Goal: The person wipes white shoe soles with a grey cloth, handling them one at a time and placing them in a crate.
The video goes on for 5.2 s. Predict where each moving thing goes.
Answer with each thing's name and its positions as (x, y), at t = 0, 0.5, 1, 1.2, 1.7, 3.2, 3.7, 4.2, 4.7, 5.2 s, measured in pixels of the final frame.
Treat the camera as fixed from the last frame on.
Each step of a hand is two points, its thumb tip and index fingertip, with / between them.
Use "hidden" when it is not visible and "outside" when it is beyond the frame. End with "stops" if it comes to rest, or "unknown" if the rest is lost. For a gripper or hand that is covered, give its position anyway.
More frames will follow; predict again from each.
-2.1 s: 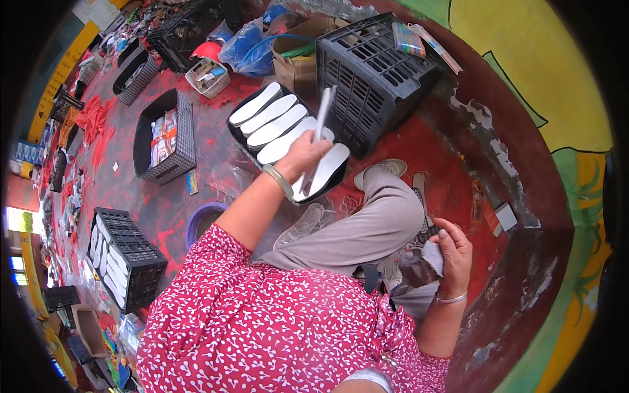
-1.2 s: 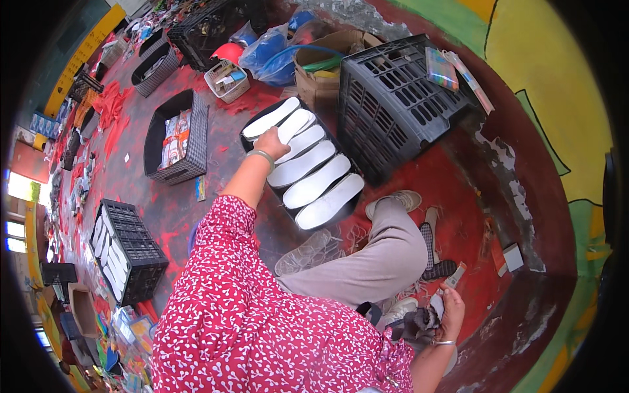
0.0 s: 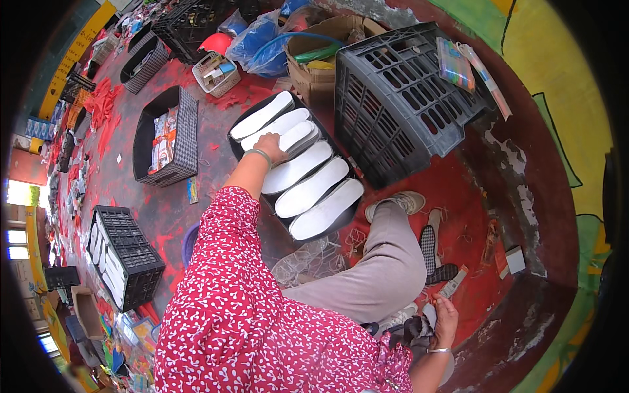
stack of white shoe soles: (292, 139) (287, 138) (297, 161) (302, 170) (298, 173) (298, 173) (298, 173) (298, 173) (301, 168) (302, 166)
left hand: (285, 156)/(277, 139) (280, 153)/(273, 138) (294, 173)/(285, 154) (302, 189)/(293, 172) (289, 158)/(276, 142) (288, 155)/(283, 141) (232, 153)/(233, 151) (265, 174)/(269, 162) (306, 185)/(302, 165) (306, 183)/(300, 167)

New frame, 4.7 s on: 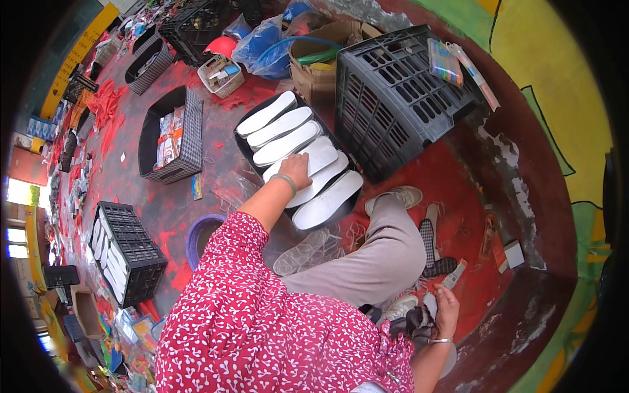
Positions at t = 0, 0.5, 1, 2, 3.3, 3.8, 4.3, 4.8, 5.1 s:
grey cloth: (418, 316) (417, 315) (415, 315) (416, 314) (493, 318) (462, 235) (406, 197) (441, 234) (446, 241)
stack of white shoe soles: (304, 162) (304, 160) (292, 136) (283, 146) hidden hidden hidden hidden hidden
left hand: (309, 178)/(304, 160) (309, 176)/(303, 161) (290, 148)/(283, 135) (254, 139)/(251, 134) (496, 300)/(517, 262) (481, 221)/(484, 217) (430, 168)/(436, 169) (462, 218)/(466, 212) (467, 227)/(469, 220)
right hand: (439, 290)/(434, 286) (437, 289)/(432, 286) (435, 288)/(431, 284) (433, 286)/(429, 283) (508, 328)/(515, 309) (442, 375)/(446, 368) (347, 322)/(354, 316) (365, 313)/(381, 306) (389, 337)/(405, 333)

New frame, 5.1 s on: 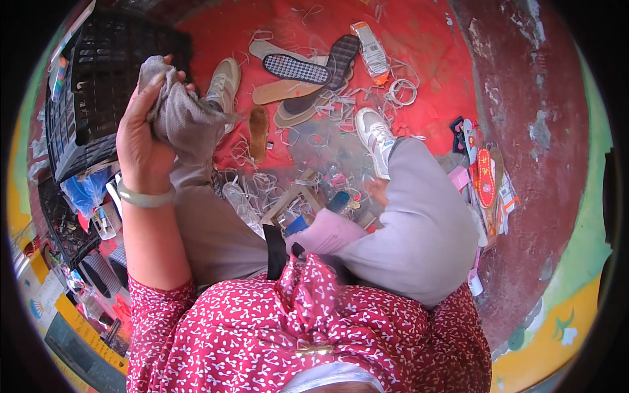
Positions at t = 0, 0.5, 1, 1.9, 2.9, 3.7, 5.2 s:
grey cloth: (182, 113) (193, 116) (195, 124) (203, 125) (210, 133) (226, 138) (229, 116)
dark teal plastic piece: (339, 201) (341, 203) (343, 205) (426, 185) stops
left hand: (154, 84)/(168, 62) (170, 86)/(184, 67) (169, 96)/(185, 73) (185, 93)/(194, 74) (196, 98)/(203, 87) (210, 114)/(217, 99) (213, 87)/(225, 68)
right hand: (368, 194)/(387, 163) (338, 205)/(415, 162) (365, 227)/(392, 204) (373, 225)/(381, 214) (435, 229)/(434, 226) (373, 220)/(378, 216) (397, 200)/(396, 199)

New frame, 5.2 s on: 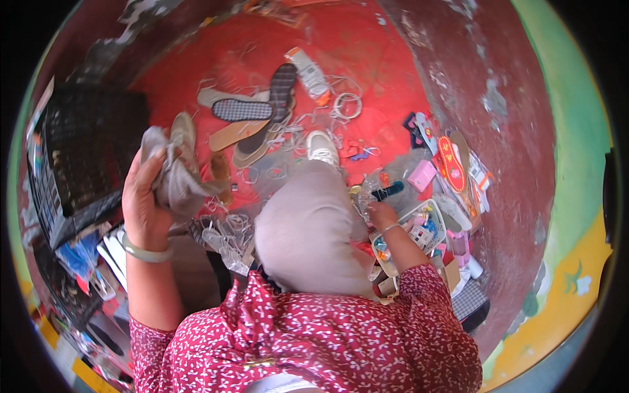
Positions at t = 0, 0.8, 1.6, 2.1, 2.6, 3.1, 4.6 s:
grey cloth: (177, 177) (174, 175) (234, 144) (276, 172) (200, 136) (163, 140) (275, 117)
white shoe sole with grey underside: hidden hidden hidden (327, 30) (174, 56) (172, 49) (246, 180)
left hand: (158, 156)/(166, 135) (161, 158)/(166, 142) (240, 91)/(245, 115) (288, 108)/(307, 111) (148, 82)/(181, 65) (138, 88)/(176, 68) (257, 193)/(287, 146)
right hand: (368, 210)/(367, 209) (358, 237)/(357, 234) (404, 120)/(404, 118) (369, 100)/(370, 85) (413, 85)/(414, 78) (170, 193)/(150, 138) (281, 70)/(281, 49)

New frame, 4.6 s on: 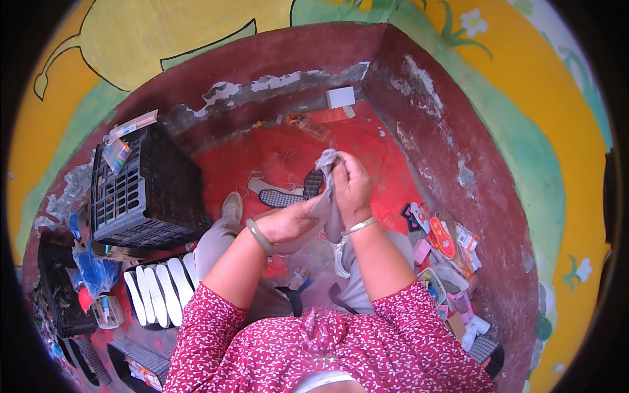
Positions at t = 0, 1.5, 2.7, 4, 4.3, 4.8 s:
grey cloth: (331, 187) (311, 212) (335, 187) (333, 184) (367, 173) (324, 182)
white shoe sole with grey underside: (313, 218) (273, 189) (314, 212) (310, 211) (302, 204) (305, 191)
left hand: (318, 225)/(336, 202) (236, 149)/(248, 144) (314, 206)/(309, 200) (319, 188)/(315, 195) (306, 180)/(310, 188) (308, 176)/(312, 175)
right hand: (336, 164)/(336, 155) (295, 210)/(297, 205) (330, 201)/(337, 195) (337, 167)/(334, 163) (379, 151)/(372, 148) (326, 172)/(318, 160)

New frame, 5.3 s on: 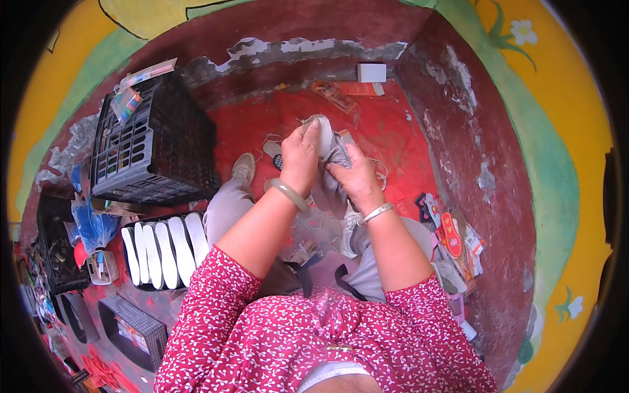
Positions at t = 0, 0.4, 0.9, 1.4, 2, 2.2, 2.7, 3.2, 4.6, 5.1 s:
grey cloth: (336, 165) (333, 185) (329, 158) (392, 145) (322, 149) (339, 135) (376, 164) (355, 141) (298, 175) (329, 194)
white shoe sole with grey underside: (322, 147) (300, 157) (296, 124) (306, 133) (351, 125) (343, 149) (333, 168) (333, 204) (282, 130) (287, 128)
left hand: (314, 122)/(324, 125) (265, 108)/(276, 108) (306, 116)/(317, 121) (279, 109)/(325, 106) (322, 139)/(353, 139) (324, 137)/(351, 136) (335, 164)/(346, 120) (343, 198)/(365, 155) (262, 115)/(271, 100) (259, 108)/(274, 92)
right hand: (331, 165)/(334, 149) (326, 184)/(331, 171) (341, 173)/(336, 155) (404, 142)/(404, 120) (330, 155)/(328, 132) (348, 146)/(353, 126) (390, 136)/(387, 125) (368, 139)/(369, 125) (311, 185)/(300, 161) (330, 161)/(326, 143)

